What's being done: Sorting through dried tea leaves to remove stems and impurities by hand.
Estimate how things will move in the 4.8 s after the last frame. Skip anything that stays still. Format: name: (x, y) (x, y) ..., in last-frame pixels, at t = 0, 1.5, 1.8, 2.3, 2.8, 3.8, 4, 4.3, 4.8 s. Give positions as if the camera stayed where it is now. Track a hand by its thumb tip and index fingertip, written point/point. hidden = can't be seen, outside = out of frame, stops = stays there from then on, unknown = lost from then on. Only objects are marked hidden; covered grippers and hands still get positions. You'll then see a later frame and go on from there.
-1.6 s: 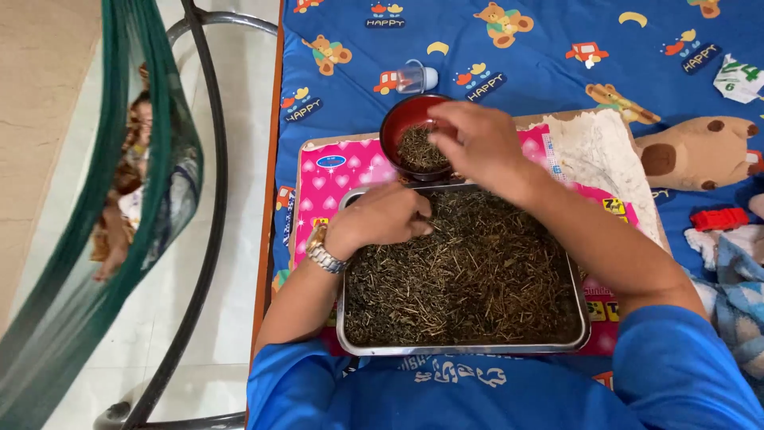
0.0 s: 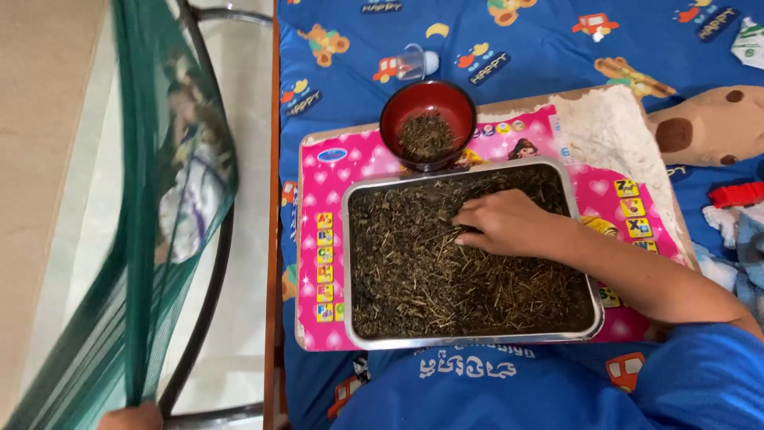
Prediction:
green mesh hammock: (173, 197) (182, 182) (197, 174) (109, 186) (140, 196) (115, 197) stops
left hand: (150, 398)/(147, 417) (170, 371)/(169, 384) (199, 347)/(186, 358) (175, 345)/(170, 344) (166, 335)/(164, 347) (440, 244)/(434, 239) (438, 238)/(435, 236) (442, 240)/(440, 234) (439, 241)/(434, 236)
right hand: (456, 240)/(459, 226) (458, 247)/(460, 227) (457, 246)/(460, 225) (463, 236)/(465, 226) (454, 237)/(452, 225) (463, 229)/(467, 230) (467, 221)/(469, 219) (454, 134)/(454, 132) (458, 235)/(462, 224)

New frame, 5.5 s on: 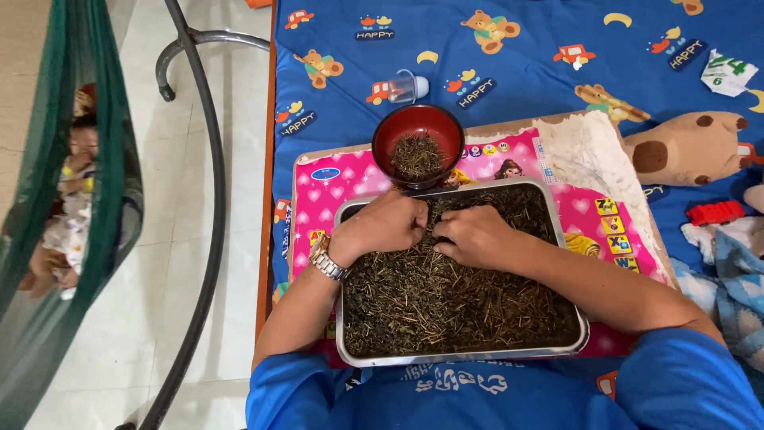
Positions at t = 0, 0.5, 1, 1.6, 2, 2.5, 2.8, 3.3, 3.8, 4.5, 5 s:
left hand: (418, 234)/(420, 235) (417, 212)/(425, 209) (417, 194)/(403, 156) (412, 243)/(408, 234) (417, 245)/(416, 242) (418, 243)/(415, 235) (424, 244)/(424, 240) (424, 226)/(425, 225) (416, 193)/(424, 191) (414, 241)/(414, 235) (412, 234)/(412, 235)
right hand: (438, 247)/(443, 239) (438, 246)/(439, 236) (441, 249)/(443, 244) (444, 238)/(450, 235) (443, 243)/(446, 237) (454, 234)/(458, 228) (450, 237)/(452, 235) (441, 224)/(437, 222) (443, 220)/(440, 216) (448, 244)/(452, 240) (447, 230)/(449, 227)

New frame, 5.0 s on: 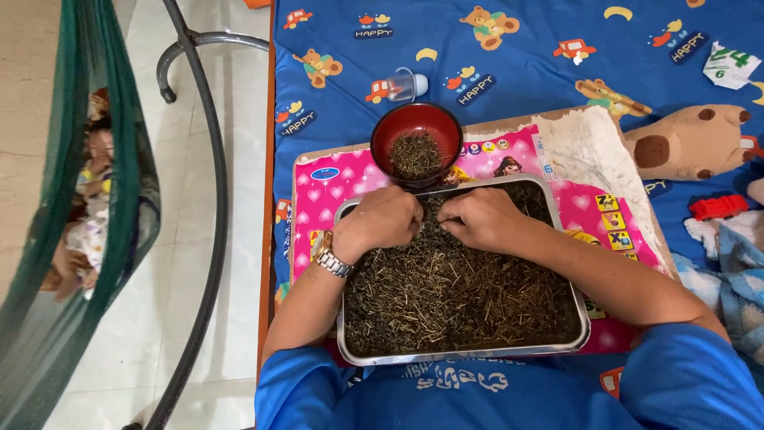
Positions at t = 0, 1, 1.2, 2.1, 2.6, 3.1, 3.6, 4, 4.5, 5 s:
left hand: (412, 233)/(412, 233) (435, 207)/(439, 205) (418, 178)/(426, 174) (415, 240)/(418, 236) (400, 238)/(400, 236) (428, 262)/(422, 258) (421, 234)/(427, 244) (395, 155)/(400, 135) (435, 256)/(431, 250) (432, 247)/(433, 249)
right hand: (446, 228)/(448, 225) (440, 219)/(440, 221) (438, 220)/(437, 219) (447, 236)/(448, 232) (481, 216)/(474, 216) (478, 236)/(474, 234) (447, 186)/(445, 188) (451, 147)/(436, 133) (468, 232)/(463, 227) (468, 233)/(468, 229)

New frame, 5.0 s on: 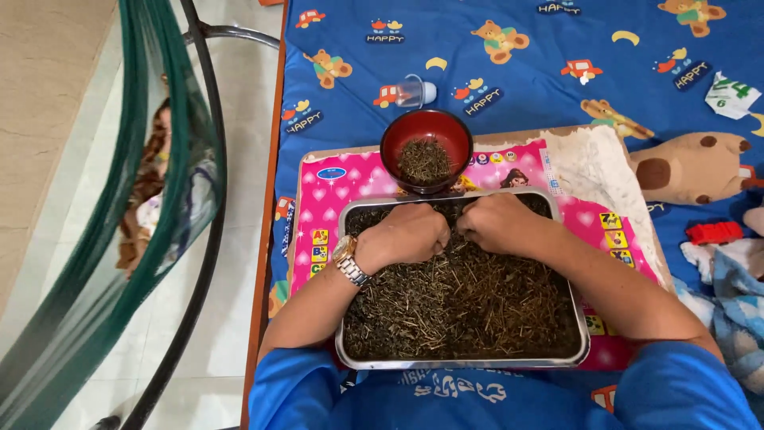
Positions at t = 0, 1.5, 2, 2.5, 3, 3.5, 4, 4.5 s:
left hand: (435, 251)/(436, 253) (436, 255)/(430, 250) (431, 246)/(426, 247) (441, 246)/(436, 245) (437, 218)/(444, 223) (424, 212)/(434, 210) (415, 230)/(414, 218) (410, 234)/(414, 217)
right hand: (471, 239)/(470, 236) (460, 244)/(464, 243) (464, 195)/(460, 199) (445, 190)/(440, 178) (458, 228)/(460, 224) (458, 245)/(466, 243) (466, 248)/(467, 247) (464, 248)/(469, 248)

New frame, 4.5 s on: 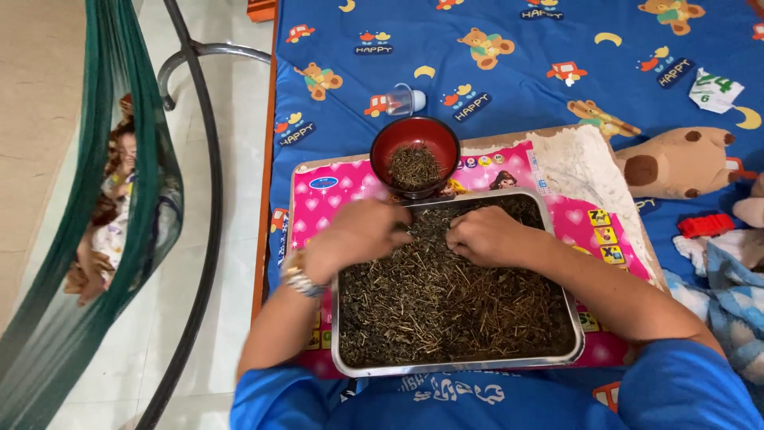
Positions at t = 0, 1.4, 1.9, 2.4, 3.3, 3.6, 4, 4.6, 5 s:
green mesh hammock: (125, 217) hidden (187, 199) stops
thin dried tea stem: hidden hidden hidden (450, 205) (437, 213) hidden hidden hidden hidden
right hand: (458, 252)/(462, 252) (449, 258)/(458, 253) (457, 241)/(462, 251) (455, 203)/(450, 204) (448, 220)/(442, 223) (448, 226)/(445, 219) (446, 258)/(448, 253) stops

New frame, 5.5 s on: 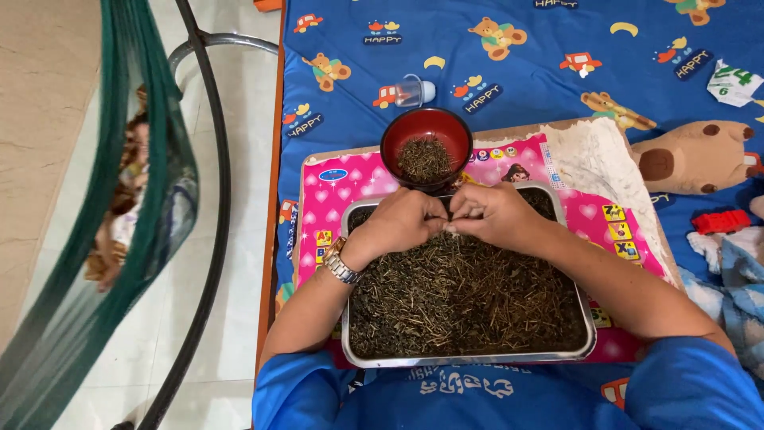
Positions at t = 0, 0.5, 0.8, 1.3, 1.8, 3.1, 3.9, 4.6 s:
left hand: (442, 228)/(446, 225) (452, 218)/(454, 212) (461, 218)/(459, 204) (419, 158)/(420, 149) (428, 248)/(433, 245) (447, 246)/(447, 233) (422, 177)/(423, 168) (435, 253)/(433, 242)
right hand: (450, 229)/(444, 212) (455, 205)/(457, 201) (457, 202)/(461, 201) (476, 176)/(469, 164) (460, 246)/(459, 238) (459, 240)/(459, 241) (456, 231)/(453, 220) (460, 246)/(463, 242)

